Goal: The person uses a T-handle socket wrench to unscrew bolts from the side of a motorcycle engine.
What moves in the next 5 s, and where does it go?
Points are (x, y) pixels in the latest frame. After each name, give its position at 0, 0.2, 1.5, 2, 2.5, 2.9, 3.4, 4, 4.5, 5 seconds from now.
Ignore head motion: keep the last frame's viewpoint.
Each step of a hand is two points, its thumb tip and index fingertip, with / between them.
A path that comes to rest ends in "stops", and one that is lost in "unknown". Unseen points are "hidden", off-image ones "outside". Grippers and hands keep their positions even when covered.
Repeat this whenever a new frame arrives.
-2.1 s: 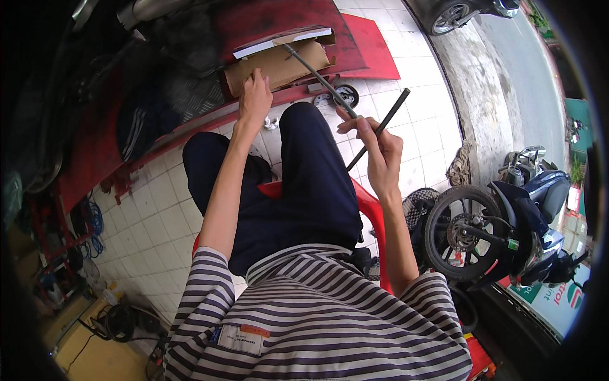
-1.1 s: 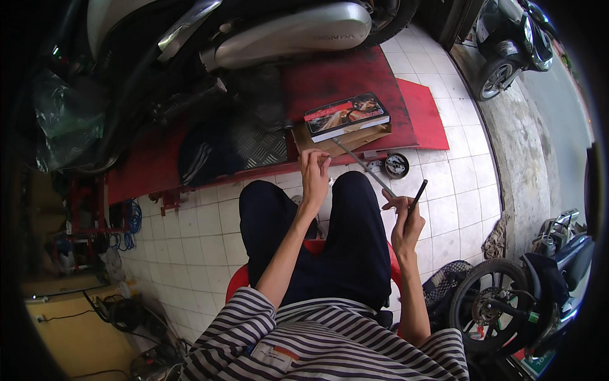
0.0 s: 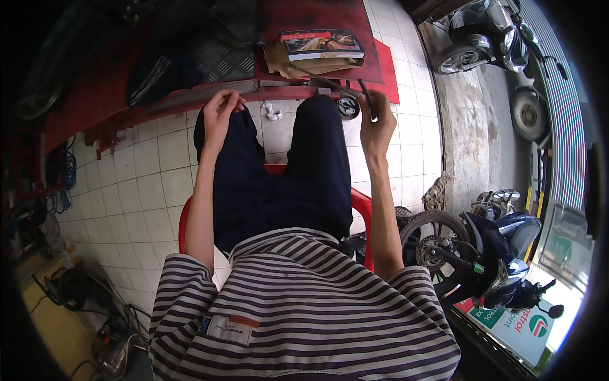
T-handle socket wrench: (333, 85) (333, 58) (298, 45) (317, 49) (306, 66) (303, 71) (305, 71) (298, 74) (294, 81) (297, 102)
left hand: (236, 94)/(241, 95) (230, 86)/(240, 89) (239, 89)/(244, 87) (231, 90)/(235, 89) (232, 89)/(238, 89) (234, 90)/(240, 89) (236, 92)/(240, 91) (233, 93)/(233, 90) (234, 96)/(233, 93) (228, 98)/(223, 89)
right hand: (362, 97)/(367, 96) (354, 61)/(356, 55) (298, 33)/(311, 22) (337, 38)/(342, 36) (358, 49)/(362, 54) (350, 52)/(350, 53) (348, 56)/(351, 59) (351, 59)/(352, 61) (341, 77)/(345, 75) (347, 110)/(349, 104)

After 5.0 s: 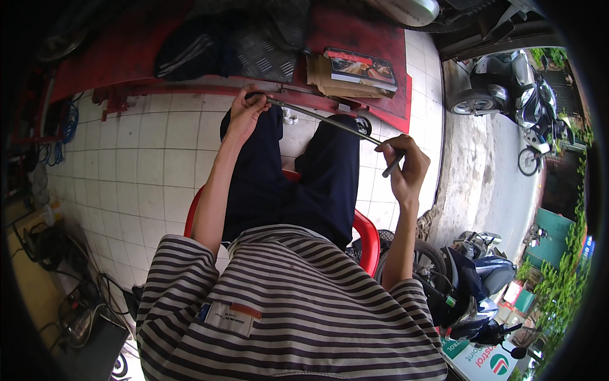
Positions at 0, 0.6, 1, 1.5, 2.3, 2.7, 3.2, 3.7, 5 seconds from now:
T-handle socket wrench: (333, 123) (310, 144) (305, 150) (301, 134) (288, 62) (276, 43) (258, 27) (268, 41) (351, 129)
small metal bolt: (280, 87) (287, 77) (292, 70) (298, 42) hidden hidden hidden hidden hidden
left hand: (262, 97)/(258, 86) (261, 85)/(257, 84) (292, 79)/(299, 83) (295, 52)/(301, 59) outside outside outside outside outside
right hand: (381, 145)/(385, 142) (341, 185)/(341, 170) (310, 204)/(306, 191) (300, 189)/(311, 185) (307, 121)/(311, 98) (290, 122)/(295, 98) (277, 102)/(280, 82) (299, 113)/(301, 86) (376, 167)/(367, 168)

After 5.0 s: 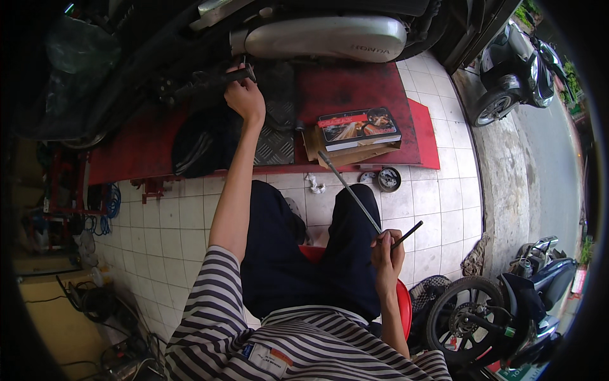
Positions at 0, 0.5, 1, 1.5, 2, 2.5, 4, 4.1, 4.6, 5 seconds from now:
T-handle socket wrench: (357, 200) (355, 204) (354, 204) (353, 208) (316, 177) (278, 134) (248, 127) (249, 127) (258, 130) (243, 123)
left hand: (244, 67)/(244, 66) (240, 56)/(248, 60) (236, 56)/(242, 54) (239, 56)/(241, 54) (238, 72)/(243, 68) (260, 105)/(272, 92) (244, 117)/(258, 106) (244, 116)/(258, 105) (250, 112)/(262, 107) (244, 127)/(255, 123)
right hand: (389, 234)/(381, 236) (386, 234)/(378, 237) (385, 236)/(378, 239) (378, 241)/(371, 248) (349, 225)/(345, 228) (296, 181)/(285, 175) (258, 179)/(249, 166) (259, 178)/(249, 164) (259, 179)/(271, 183) (235, 178)/(227, 195)

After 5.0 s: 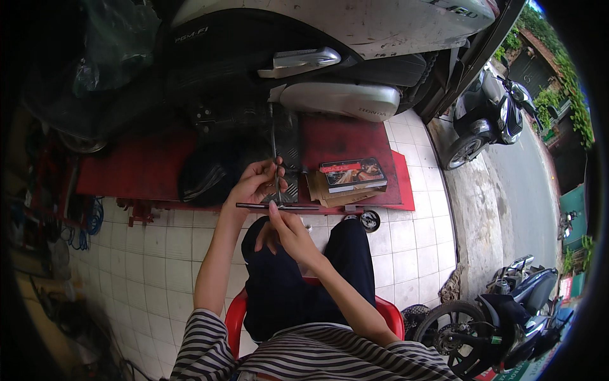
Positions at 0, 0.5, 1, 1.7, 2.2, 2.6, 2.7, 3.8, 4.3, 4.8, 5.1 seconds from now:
T-handle socket wrench: (275, 162) (284, 162) (284, 165) (282, 165) (286, 167) (287, 164) (290, 166) (283, 166) (282, 165) (282, 167) (299, 191)
left hand: (273, 166)/(281, 164) (281, 161)/(288, 164) (283, 168)/(293, 162) (281, 164)/(288, 165) (283, 159)/(289, 164) (285, 161)/(293, 163) (288, 165)/(295, 167) (280, 154)/(289, 157) (276, 151)/(286, 153) (274, 151)/(283, 155) (294, 178)/(302, 183)
right hand: (271, 206)/(255, 221) (312, 204)/(314, 187) (309, 206)/(310, 199) (310, 203)/(309, 184) (317, 205)/(312, 190) (300, 211)/(308, 209) (295, 211)/(305, 214) (284, 221)/(293, 186) (275, 224)/(280, 194) (285, 244)/(278, 223) (326, 256)/(344, 217)

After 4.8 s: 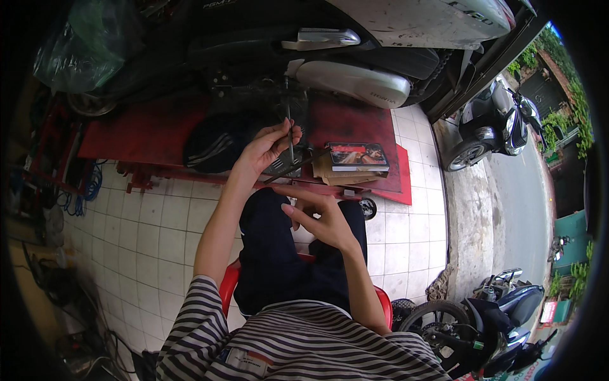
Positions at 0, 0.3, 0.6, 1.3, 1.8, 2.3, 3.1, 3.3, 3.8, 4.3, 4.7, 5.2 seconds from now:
T-handle socket wrench: (290, 138) (305, 163) (329, 214) (379, 181) (364, 158) (355, 153) (347, 158) (353, 161) (350, 159) (356, 160) (357, 158) (340, 162)
left hand: (285, 122)/(293, 127) (301, 149)/(308, 155) (331, 210)/(335, 214) (274, 200)/(273, 202) (278, 200)/(278, 204) unknown
right hand: (287, 210)/(282, 188) (326, 228)/(347, 190) (328, 246)/(335, 226) (384, 172)/(378, 172) (359, 153)/(362, 143) (351, 150)/(356, 138) (345, 157)/(344, 149) (349, 157)/(342, 145) (371, 172)/(368, 163) (382, 157)/(381, 148) (399, 142)/(393, 135) (487, 179)/(478, 151)

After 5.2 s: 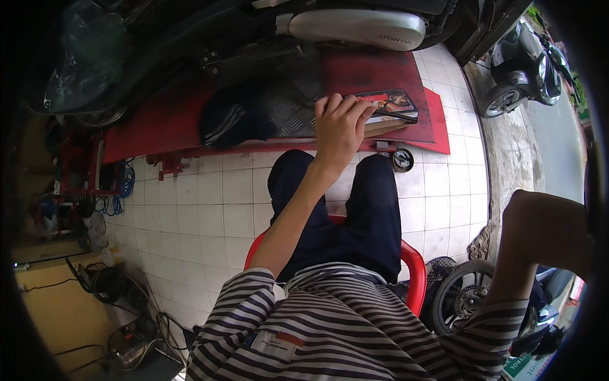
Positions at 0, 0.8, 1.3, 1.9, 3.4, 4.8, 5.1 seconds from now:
T-handle socket wrench: (360, 114) (366, 114) (362, 116) (370, 118) (362, 101) (383, 173) (397, 168)
left hand: (372, 109)/(368, 108) (376, 111)/(375, 109) (372, 113)/(371, 111) (380, 117)/(377, 117) (361, 110)/(353, 91) (312, 171)/(309, 171) (309, 171)/(306, 170)
right hand: (533, 138)/(520, 98) (448, 143)/(437, 134) (448, 147)/(434, 143) unknown

